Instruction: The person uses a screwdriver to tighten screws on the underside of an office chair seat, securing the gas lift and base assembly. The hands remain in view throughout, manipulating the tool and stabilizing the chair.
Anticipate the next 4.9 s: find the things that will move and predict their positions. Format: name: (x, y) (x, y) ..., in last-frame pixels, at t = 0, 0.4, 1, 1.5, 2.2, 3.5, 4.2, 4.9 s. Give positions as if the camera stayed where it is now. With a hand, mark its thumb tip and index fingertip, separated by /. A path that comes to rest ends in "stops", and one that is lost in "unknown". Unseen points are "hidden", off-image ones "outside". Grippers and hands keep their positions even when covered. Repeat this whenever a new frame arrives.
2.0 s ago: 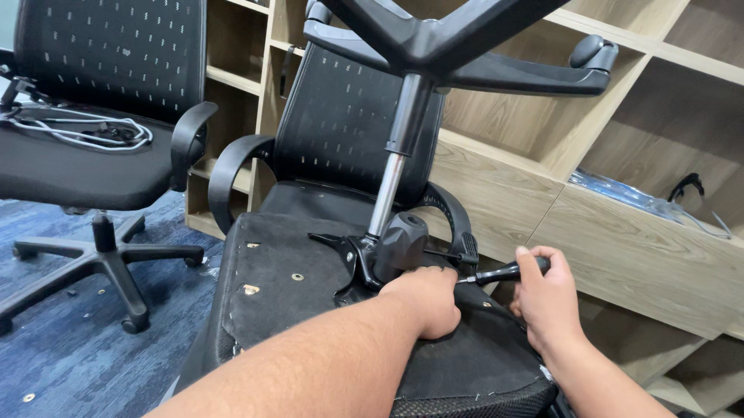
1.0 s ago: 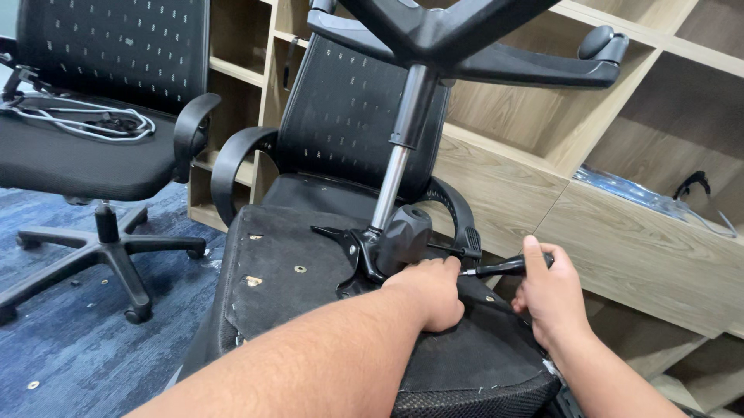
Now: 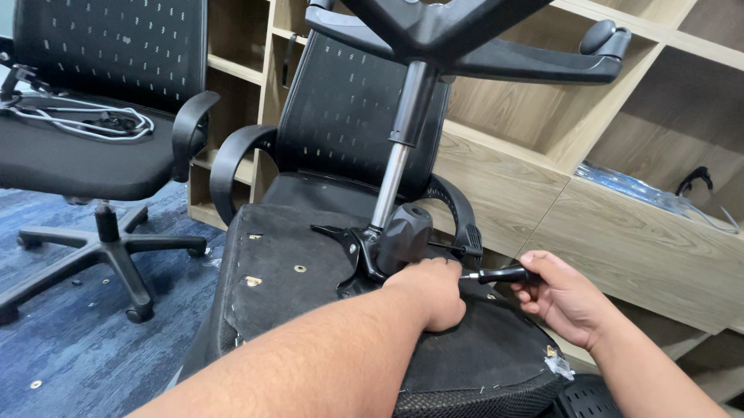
right hand: (528, 258)/(525, 264) (528, 257)/(523, 254) (531, 253)/(524, 255) (542, 261)/(531, 254) (543, 263)/(535, 253) (534, 257)/(525, 256) (536, 248)/(520, 244) (531, 248)/(517, 258)

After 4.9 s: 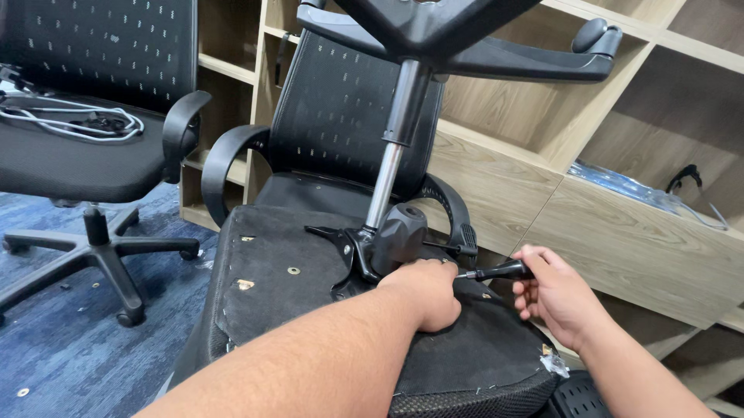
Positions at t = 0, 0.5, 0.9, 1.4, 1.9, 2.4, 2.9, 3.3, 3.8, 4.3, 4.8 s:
right hand: (527, 246)/(513, 257) (538, 262)/(529, 255) (537, 260)/(527, 251) (532, 251)/(515, 262) (533, 253)/(521, 256) (539, 261)/(530, 255) (531, 249)/(514, 257) (524, 250)/(514, 259) (537, 258)/(529, 253) (530, 256)/(517, 262) (533, 248)/(519, 259)

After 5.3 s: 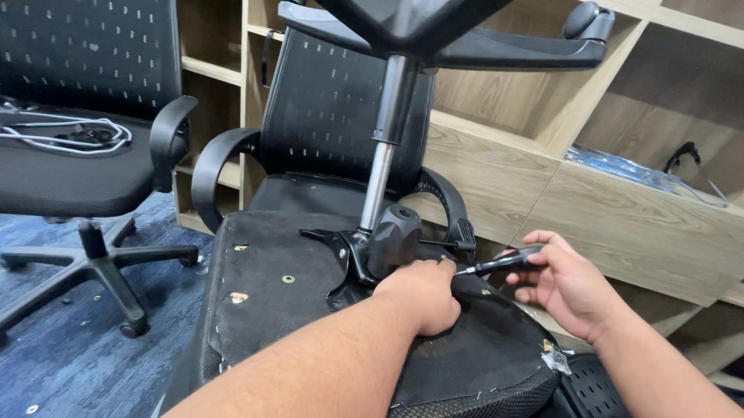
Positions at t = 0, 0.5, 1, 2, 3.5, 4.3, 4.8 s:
right hand: (537, 256)/(528, 248) (528, 240)/(514, 252) (531, 251)/(521, 247) (524, 250)/(513, 252) (531, 252)/(524, 248) (530, 250)/(518, 248) (524, 238)/(514, 250)

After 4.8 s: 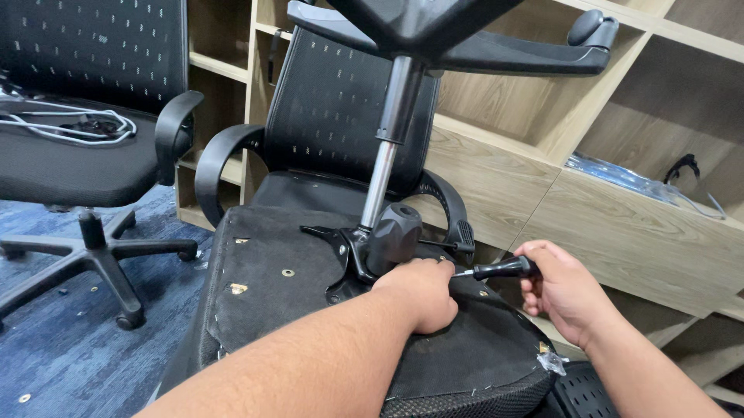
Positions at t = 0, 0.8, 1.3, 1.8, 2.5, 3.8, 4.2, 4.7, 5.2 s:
black-handled screwdriver: (494, 269) (493, 268) (495, 265) (495, 266) (496, 263) (540, 251) (562, 249) (562, 250) (564, 256)
left hand: (445, 301)/(444, 276) (446, 301)/(445, 275) (447, 299)/(447, 272) (448, 300)/(446, 271) (448, 300)/(447, 271) (450, 301)/(449, 273) (450, 305)/(446, 296) stops
right hand: (528, 244)/(517, 255) (527, 244)/(518, 254) (529, 249)/(523, 248) (535, 258)/(527, 251) (532, 253)/(525, 245) (575, 225)/(570, 234) (593, 216)/(593, 229) (586, 223)/(606, 217) (583, 223)/(613, 216)

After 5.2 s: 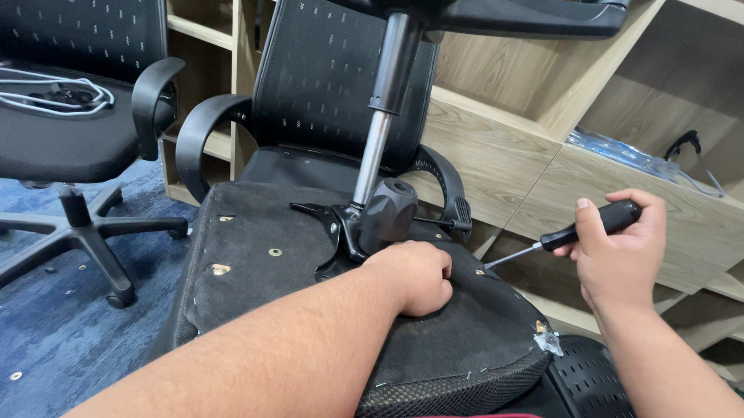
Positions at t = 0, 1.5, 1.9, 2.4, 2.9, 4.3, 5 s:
black-handled screwdriver: (563, 237) (518, 207) (506, 202) (509, 203) (518, 210) (512, 209) (508, 206)
right hand: (584, 203)/(614, 195) (536, 151)/(527, 164) (517, 139)/(512, 153) (519, 145)/(521, 159) (536, 157)/(537, 164) (530, 142)/(528, 167) (521, 146)/(522, 164)

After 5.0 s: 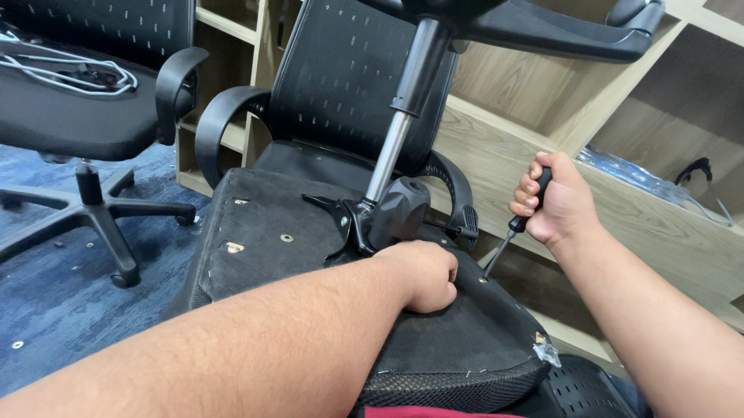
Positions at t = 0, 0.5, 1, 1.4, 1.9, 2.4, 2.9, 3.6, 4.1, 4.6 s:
black-handled screwdriver: (523, 214) (522, 220) (511, 196) (505, 226) (428, 213) (411, 224) (288, 158) (314, 118) (321, 128) (297, 120)
small metal screw: hidden hidden hidden hidden hidden hidden hidden (381, 227) (397, 229) (362, 255)
left hand: (447, 291)/(447, 283) (446, 296)/(446, 288) (452, 285)/(454, 276) (421, 232)/(406, 246) (360, 214)/(353, 223) (397, 240)/(398, 211) (307, 163)/(264, 108) (330, 118)/(273, 65) (335, 119)/(281, 76) (312, 111)/(254, 62)
right hand: (541, 155)/(541, 174) (541, 161)/(541, 176) (539, 153)/(547, 157) (552, 185)/(542, 195) (470, 182)/(468, 186) (405, 239)/(422, 203) (454, 202)/(442, 217) (395, 253)/(393, 198) (407, 230)/(397, 229) (375, 261)/(367, 255)

